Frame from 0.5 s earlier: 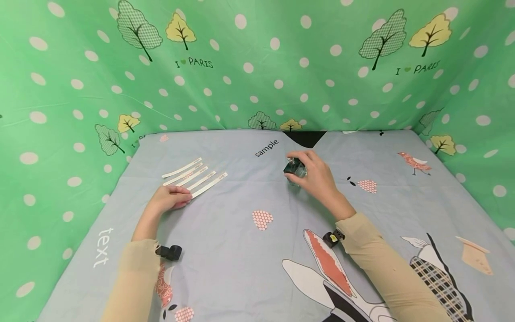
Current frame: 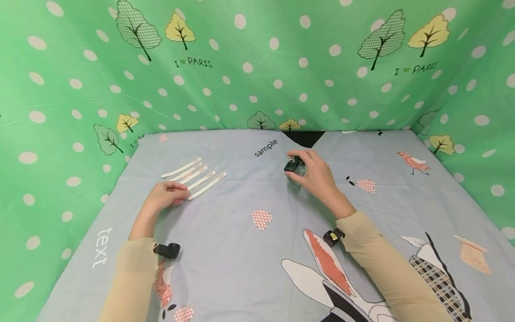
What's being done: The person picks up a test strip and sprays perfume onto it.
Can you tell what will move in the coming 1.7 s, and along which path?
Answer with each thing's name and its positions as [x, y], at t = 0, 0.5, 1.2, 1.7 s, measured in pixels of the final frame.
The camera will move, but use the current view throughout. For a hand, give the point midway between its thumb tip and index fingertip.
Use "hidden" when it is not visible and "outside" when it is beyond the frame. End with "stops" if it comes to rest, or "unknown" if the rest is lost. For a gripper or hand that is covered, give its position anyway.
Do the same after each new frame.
left hand: [184, 193] [189, 188] [196, 185] [199, 183]

